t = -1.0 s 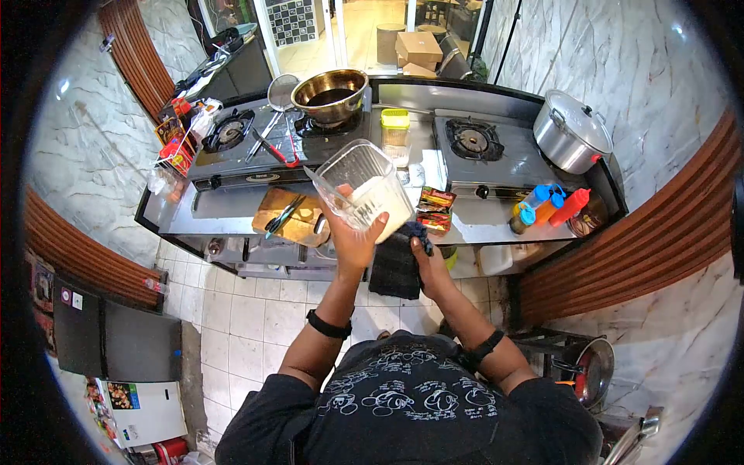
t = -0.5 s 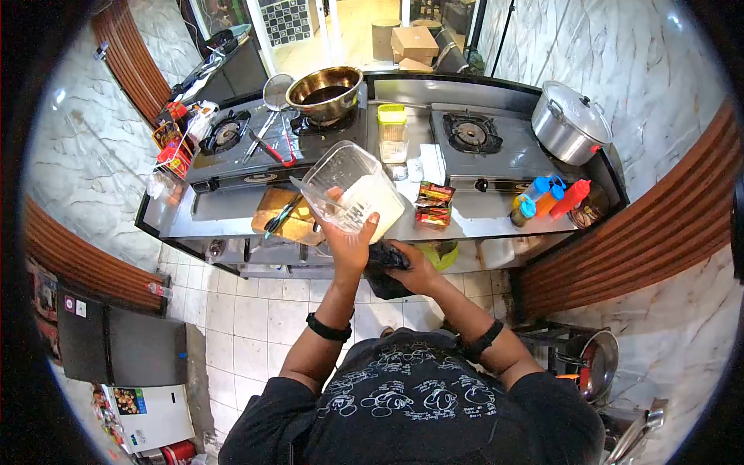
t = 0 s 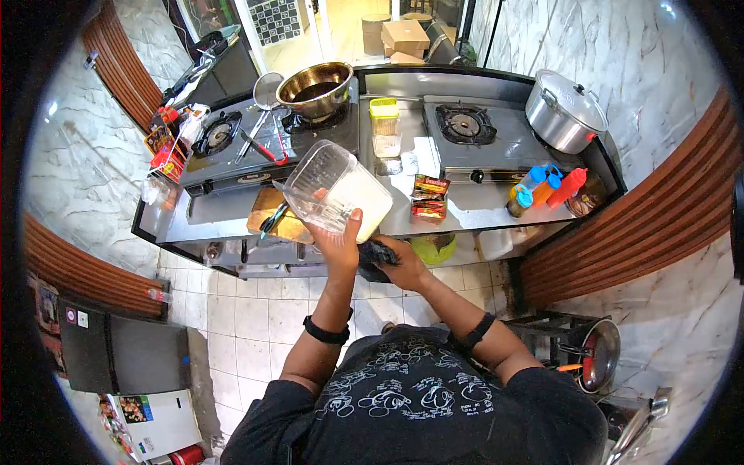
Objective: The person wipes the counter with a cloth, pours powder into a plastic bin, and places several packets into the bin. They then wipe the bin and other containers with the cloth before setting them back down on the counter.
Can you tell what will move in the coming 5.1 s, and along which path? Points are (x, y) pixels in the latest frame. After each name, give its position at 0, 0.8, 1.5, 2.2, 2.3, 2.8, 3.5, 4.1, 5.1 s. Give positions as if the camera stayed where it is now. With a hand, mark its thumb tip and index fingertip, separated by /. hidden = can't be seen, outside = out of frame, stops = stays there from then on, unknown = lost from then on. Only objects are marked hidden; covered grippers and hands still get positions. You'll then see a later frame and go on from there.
clear plastic container of white powder with spoon: (337, 192) (357, 179) (394, 153) (403, 133) (403, 133) (399, 150) (392, 163) stops
dark blue cloth: (375, 258) (461, 248) (486, 199) (455, 254) (460, 244) (476, 231) (469, 209) stops
left hand: (357, 212)/(313, 193) (373, 198)/(327, 176) (413, 178)/(361, 162) (422, 155)/(376, 140) (422, 153)/(378, 139) (412, 167)/(386, 155) (407, 182)/(377, 181) (397, 168)/(394, 174) (418, 227)/(395, 214)
right hand: (374, 261)/(367, 241) (462, 246)/(464, 229) (479, 199)/(479, 193) (471, 252)/(457, 245) (474, 245)/(460, 237) (492, 235)/(475, 223) (483, 211)/(466, 200) (481, 214)/(463, 202) (464, 204)/(462, 193)

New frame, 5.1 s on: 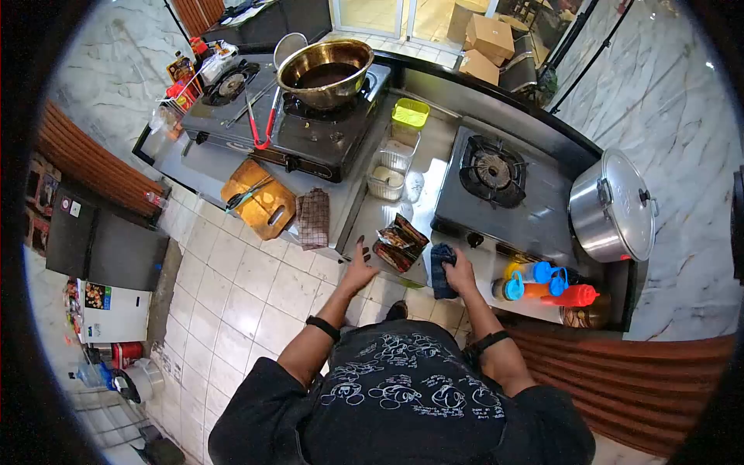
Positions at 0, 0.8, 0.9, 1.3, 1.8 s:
dark blue cloth: (443, 270) (429, 264) (425, 267) (443, 277) (448, 277)
plastic bin of red and black packets: (399, 244) (388, 246) (389, 247) (383, 231) (374, 216)
left hand: (382, 265)/(367, 239) (387, 273)/(363, 228) (385, 274)/(361, 228) (389, 258)/(352, 230) (392, 240)/(348, 227)
right hand: (443, 265)/(448, 250) (426, 262)/(434, 246) (423, 262)/(432, 247) (443, 272)/(452, 260) (450, 274)/(456, 258)

